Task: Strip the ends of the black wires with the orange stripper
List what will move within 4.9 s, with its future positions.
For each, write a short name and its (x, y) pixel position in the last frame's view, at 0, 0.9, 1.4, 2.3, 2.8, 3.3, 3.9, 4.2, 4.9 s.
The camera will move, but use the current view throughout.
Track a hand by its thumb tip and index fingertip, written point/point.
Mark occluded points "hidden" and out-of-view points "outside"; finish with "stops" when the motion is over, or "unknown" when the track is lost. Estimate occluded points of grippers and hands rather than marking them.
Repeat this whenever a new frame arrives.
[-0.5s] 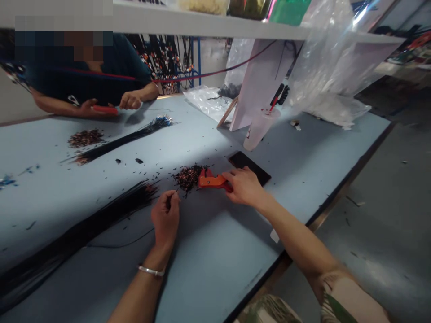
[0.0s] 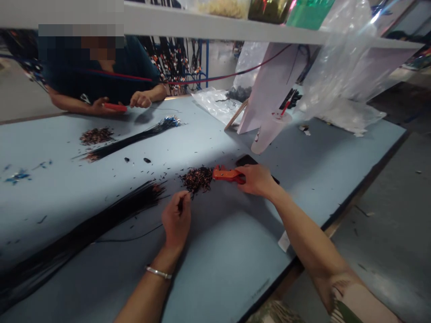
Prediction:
orange wire stripper: (230, 176) (214, 203) (220, 197) stops
left hand: (187, 196)/(190, 197) (185, 201)/(189, 198) (187, 200)/(191, 200) (193, 205)/(197, 205) stops
right hand: (240, 184)/(237, 177) (230, 223)/(213, 216) (233, 219)/(215, 211) (236, 225)/(217, 219) (236, 223)/(216, 221) (232, 220)/(221, 223) (233, 219)/(221, 223) (233, 220)/(221, 222) (230, 221)/(222, 221)

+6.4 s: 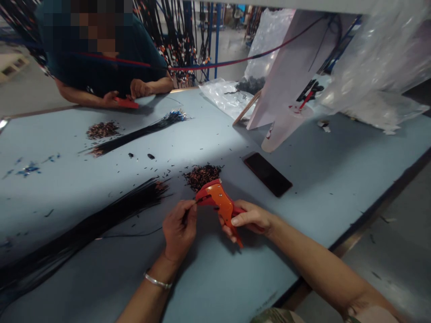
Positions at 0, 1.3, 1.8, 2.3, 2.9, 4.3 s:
orange wire stripper: (222, 202) (220, 202) (217, 201) (219, 199) (227, 190) (212, 215)
right hand: (233, 224)/(223, 225) (225, 224)/(226, 225) (222, 223)/(231, 226) (225, 222)/(225, 223) (232, 208)/(228, 211) (221, 219)/(213, 203)

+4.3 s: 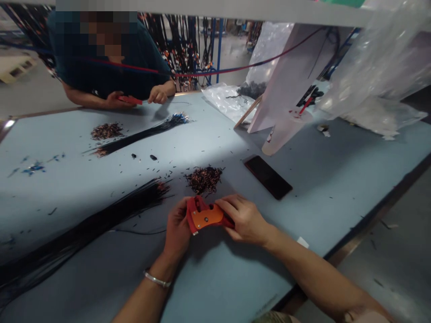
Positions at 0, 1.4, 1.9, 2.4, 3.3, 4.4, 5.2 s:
orange wire stripper: (212, 216) (206, 205) (207, 200) (225, 189) (221, 202) (221, 205) (220, 205)
left hand: (201, 206)/(201, 210) (203, 208)/(204, 206) (199, 203)/(200, 205) (187, 198)/(191, 198) (192, 202)/(197, 201) (194, 206)/(199, 207) (194, 206)/(198, 208)
right hand: (222, 221)/(213, 204) (220, 213)/(212, 203) (217, 209)/(211, 198) (224, 212)/(217, 204) (231, 225)/(217, 220) (232, 230)/(219, 226) (228, 230)/(222, 226)

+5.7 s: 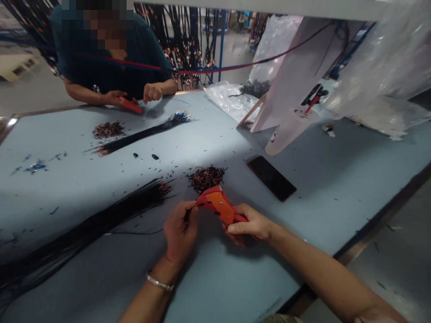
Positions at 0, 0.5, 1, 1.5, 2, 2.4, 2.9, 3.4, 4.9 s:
orange wire stripper: (222, 206) (222, 207) (218, 205) (232, 195) (217, 220) (215, 221) (215, 242) (220, 238) (220, 238)
single black wire: (156, 232) (156, 231) (154, 232) (154, 234) (158, 230) (157, 231) (153, 229) (165, 224) (169, 222)
left hand: (195, 206)/(200, 207) (195, 207)/(200, 206) (193, 204)/(197, 205) (191, 202)/(195, 202) (194, 203)/(196, 206) (200, 208)/(200, 207) (192, 202)/(195, 201) (207, 211)/(211, 210) (204, 210)/(208, 209)
right hand: (228, 231)/(226, 229) (225, 233)/(232, 235) (219, 231)/(229, 232) (235, 220)/(227, 217) (227, 229)/(218, 213) (224, 224)/(216, 207) (224, 248)/(218, 225) (232, 211)/(231, 212) (232, 200)/(233, 207)

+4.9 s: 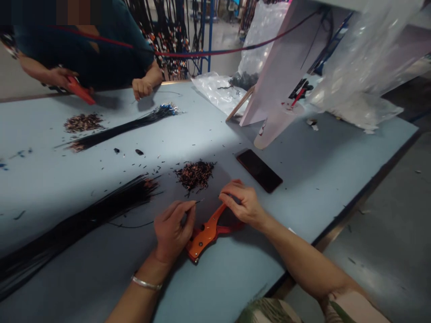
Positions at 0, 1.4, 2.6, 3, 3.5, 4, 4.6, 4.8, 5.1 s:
orange wire stripper: (209, 233) (210, 227) (211, 198) (210, 203) (200, 212) (198, 206) (196, 204) (195, 201) (195, 199)
single black wire: (155, 222) (138, 237) (141, 235) (146, 229) (151, 228) stops
left hand: (192, 206)/(196, 205) (175, 199)/(178, 199) (180, 198)/(183, 199) (186, 201)/(190, 201) (195, 208)/(195, 202) (195, 206)/(196, 206) (194, 204)/(195, 203) (194, 202)/(194, 201) (193, 201)/(194, 198)
right hand: (220, 195)/(222, 202) (228, 225)/(218, 211) (224, 226)/(209, 210) (221, 230)/(207, 213) (222, 222)/(202, 198) (217, 217)/(201, 192) (211, 211)/(200, 197) (210, 210)/(200, 198) (208, 208)/(200, 198)

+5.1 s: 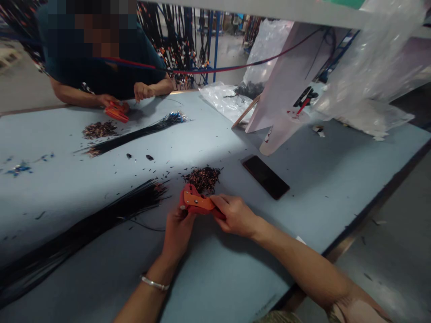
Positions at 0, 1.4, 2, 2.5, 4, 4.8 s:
orange wire stripper: (203, 204) (216, 211) (218, 201) (218, 204) (222, 206) (223, 206)
left hand: (201, 205)/(202, 203) (181, 200)/(184, 198) (187, 201)/(192, 202) (190, 202)/(195, 201) (192, 208)/(196, 206) (191, 207)/(196, 206)
right hand: (215, 213)/(207, 202) (221, 225)/(216, 227) (231, 223)/(216, 218) (231, 228)/(217, 222) (238, 233)/(218, 225) (238, 232)/(220, 223)

